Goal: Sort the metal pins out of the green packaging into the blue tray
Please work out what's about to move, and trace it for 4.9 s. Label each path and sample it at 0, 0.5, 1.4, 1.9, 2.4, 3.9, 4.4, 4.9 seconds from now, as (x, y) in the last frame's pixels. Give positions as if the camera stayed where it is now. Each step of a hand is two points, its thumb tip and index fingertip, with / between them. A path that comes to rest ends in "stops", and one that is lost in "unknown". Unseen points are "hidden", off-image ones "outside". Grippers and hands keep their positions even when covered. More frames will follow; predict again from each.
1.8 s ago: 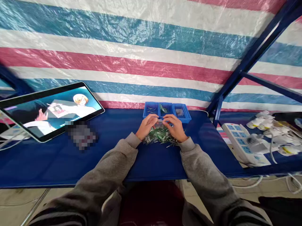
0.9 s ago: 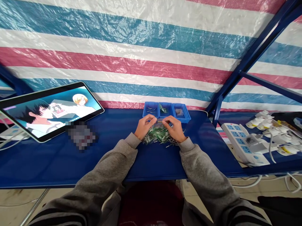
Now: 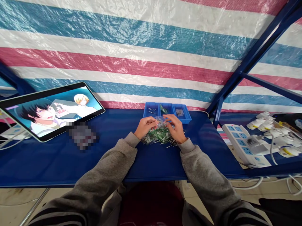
small clear plastic bag: (160, 121) (160, 122) (161, 121) (160, 123) (160, 121) (180, 113) stops
left hand: (159, 122)/(157, 124) (158, 119)/(159, 119) (160, 122)/(159, 119) (160, 121)/(160, 124) (159, 121)/(159, 117) (149, 115)/(150, 118) (159, 130)/(158, 127) (158, 128)/(158, 127)
right hand: (167, 122)/(161, 116) (163, 122)/(161, 123) (167, 119)/(162, 116) (162, 122)/(162, 121) (165, 122)/(162, 121) (181, 114)/(183, 112) (163, 131)/(165, 127) (164, 128)/(164, 130)

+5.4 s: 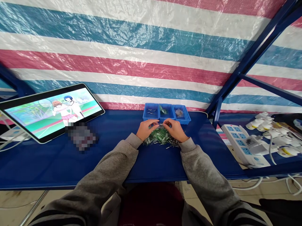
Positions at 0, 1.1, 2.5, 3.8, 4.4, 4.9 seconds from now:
left hand: (160, 125)/(160, 122) (159, 123)/(158, 123) (158, 122)/(157, 125) (159, 124)/(160, 124) (159, 123)/(158, 122) (157, 122)/(155, 128)

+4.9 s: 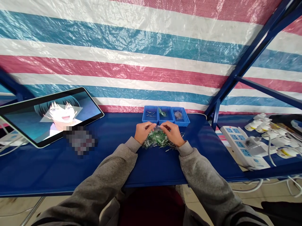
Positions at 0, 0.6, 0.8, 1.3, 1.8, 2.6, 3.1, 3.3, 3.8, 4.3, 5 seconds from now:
left hand: (156, 124)/(155, 130) (158, 124)/(157, 125) (155, 121)/(152, 124) (156, 124)/(158, 122) (158, 125)/(156, 128) (157, 124)/(158, 125) (150, 120)/(151, 117) (151, 115)/(150, 110) (158, 130)/(156, 128) (156, 128)/(155, 128) (159, 126)/(159, 125)

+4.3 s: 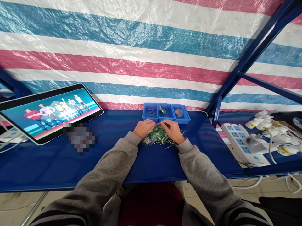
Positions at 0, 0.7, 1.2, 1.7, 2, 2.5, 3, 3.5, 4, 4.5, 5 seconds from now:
left hand: (156, 126)/(155, 126) (159, 124)/(159, 122) (159, 122)/(157, 120) (161, 124)/(159, 125) (159, 123)/(157, 126) (159, 126)/(158, 130) (159, 123)/(158, 120) (159, 123)/(157, 116) (160, 123)/(159, 122) (160, 123)/(158, 123) (158, 120)/(158, 127)
right hand: (161, 123)/(160, 126) (160, 124)/(160, 127) (164, 124)/(159, 119) (161, 123)/(160, 123) (163, 124)/(159, 118) (161, 124)/(159, 125) (163, 122)/(161, 124) (164, 123)/(159, 119) (164, 122)/(162, 118) (162, 122)/(161, 121) (163, 121)/(162, 122)

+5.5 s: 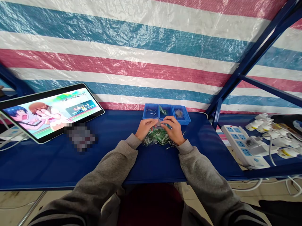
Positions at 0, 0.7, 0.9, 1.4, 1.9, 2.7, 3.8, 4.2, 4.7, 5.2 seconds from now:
small clear plastic bag: (159, 124) (158, 124) (164, 125) (178, 117) (179, 114) hidden hidden hidden hidden hidden
left hand: (158, 120)/(159, 124) (157, 118)/(158, 125) (152, 116)/(154, 121) (156, 126)/(154, 125) (156, 124)/(158, 125) (159, 121)/(160, 124) (159, 122)/(158, 126) (161, 125)/(161, 125) (159, 123)/(159, 117) (158, 121)/(157, 116)
right hand: (162, 124)/(160, 124) (162, 124)/(162, 126) (166, 122)/(168, 124) (173, 118)/(173, 116) (164, 123)/(164, 118) (162, 124)/(162, 125) (163, 125)/(159, 120) (163, 123)/(162, 124) (163, 125)/(159, 123) (163, 124)/(160, 120)

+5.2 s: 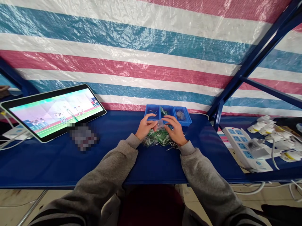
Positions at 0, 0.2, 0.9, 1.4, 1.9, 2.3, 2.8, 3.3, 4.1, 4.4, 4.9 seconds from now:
small clear plastic bag: (159, 124) (160, 125) (161, 123) (160, 125) (179, 116) stops
green pin packet: hidden hidden hidden hidden hidden hidden hidden (155, 128) (161, 123) stops
left hand: (159, 122)/(158, 117) (159, 121)/(159, 127) (161, 123)/(160, 125) (158, 120)/(158, 124) (154, 119)/(155, 124) (152, 121)/(152, 123) (152, 128)/(145, 125) (150, 126)/(149, 128) (159, 123)/(158, 121) (161, 125)/(160, 126) (162, 126)/(159, 128)
right hand: (164, 124)/(161, 120) (163, 124)/(162, 125) (164, 124)/(163, 121) (163, 125)/(163, 127) (183, 115)/(182, 117) (172, 120)/(172, 118) (169, 122)/(168, 122) (168, 122)/(167, 122) (163, 123)/(164, 124) stops

